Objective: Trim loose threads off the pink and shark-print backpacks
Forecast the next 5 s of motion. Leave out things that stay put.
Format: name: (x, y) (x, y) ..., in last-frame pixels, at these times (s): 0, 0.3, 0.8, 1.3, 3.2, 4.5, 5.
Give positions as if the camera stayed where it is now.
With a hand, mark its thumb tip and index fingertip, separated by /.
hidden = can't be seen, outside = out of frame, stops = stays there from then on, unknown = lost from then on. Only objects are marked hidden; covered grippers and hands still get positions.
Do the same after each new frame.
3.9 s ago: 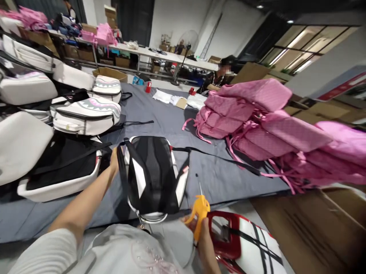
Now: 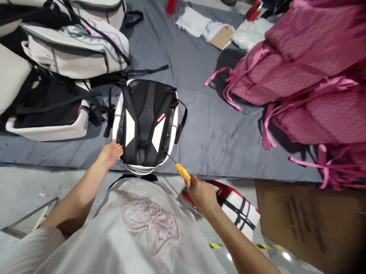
yellow air blow gun: (183, 172) (173, 170) (175, 163) (174, 160) (175, 183) (176, 168) (176, 163)
white shark-print backpack: (146, 126) (149, 124) (156, 117) (154, 116) (178, 125) (175, 138) (165, 132)
left hand: (114, 140)/(120, 140) (119, 134)/(129, 137) (125, 125)/(141, 132) (118, 126)/(133, 132) (160, 176)/(164, 156) (185, 129)/(180, 132) (171, 119)/(165, 126)
right hand: (184, 177)/(190, 183) (173, 175)/(177, 180) (173, 168)/(178, 172) (175, 166)/(176, 171) (176, 189)/(172, 191) (174, 171)/(179, 174) unknown

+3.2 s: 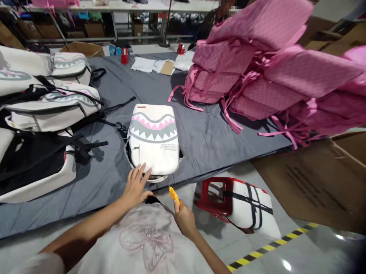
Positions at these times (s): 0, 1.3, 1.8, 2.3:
yellow air blow gun: (174, 196) (167, 179) (167, 175) (166, 172)
white shark-print backpack: (154, 142) (153, 153) (144, 151) (151, 149)
left hand: (154, 192)/(152, 172) (157, 143)/(155, 147) (145, 139)/(142, 146) (155, 143)/(149, 149)
right hand: (176, 201)/(174, 206) (166, 183)/(172, 184) unknown

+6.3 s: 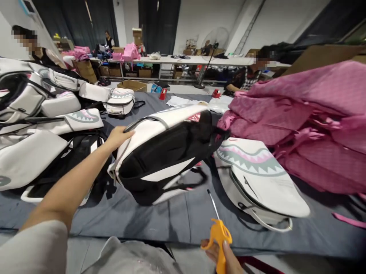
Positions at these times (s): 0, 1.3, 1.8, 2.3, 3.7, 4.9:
yellow air blow gun: hidden (180, 190) (182, 182) hidden (230, 244) (185, 260)
white shark-print backpack: (163, 152) (164, 192) (164, 192) (162, 193) (167, 189) (169, 187)
left hand: (135, 133)/(130, 137) (119, 191)/(118, 185) unknown

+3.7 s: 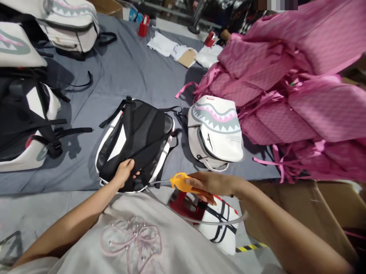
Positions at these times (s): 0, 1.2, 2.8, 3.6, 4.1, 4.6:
yellow air blow gun: (183, 183) (148, 195) (152, 214) (137, 212) (143, 199) (158, 189)
white shark-print backpack: (136, 145) (138, 143) (137, 141) (142, 142) (142, 144) (162, 134)
left hand: (137, 160)/(142, 161) (105, 149)/(112, 151) (104, 146)/(118, 154) (131, 182)/(148, 172) (136, 177)/(155, 168) (155, 141)/(147, 114)
right hand: (187, 167)/(192, 180) (145, 200)/(150, 202) (149, 222)/(150, 221) (135, 215)/(136, 216) (142, 202)/(140, 197) (150, 196)/(153, 186)

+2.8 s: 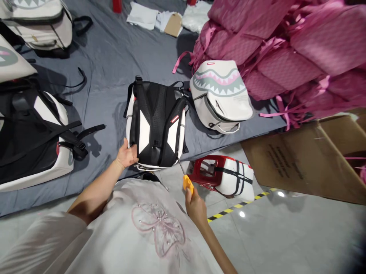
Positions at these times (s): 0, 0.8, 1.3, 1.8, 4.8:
yellow air blow gun: (188, 183) (173, 186) (174, 176) (190, 159) (185, 154)
white shark-print backpack: (156, 124) (159, 124) (159, 127) (187, 106) (151, 130)
left hand: (125, 138)/(140, 143) (159, 164)/(172, 150) (162, 159)/(178, 146) (181, 115)/(168, 90) (160, 118)/(156, 126)
right hand: (188, 190)/(187, 190) (172, 189)/(172, 191) (174, 178)/(170, 175) (187, 167)/(184, 159) (182, 150)/(179, 156)

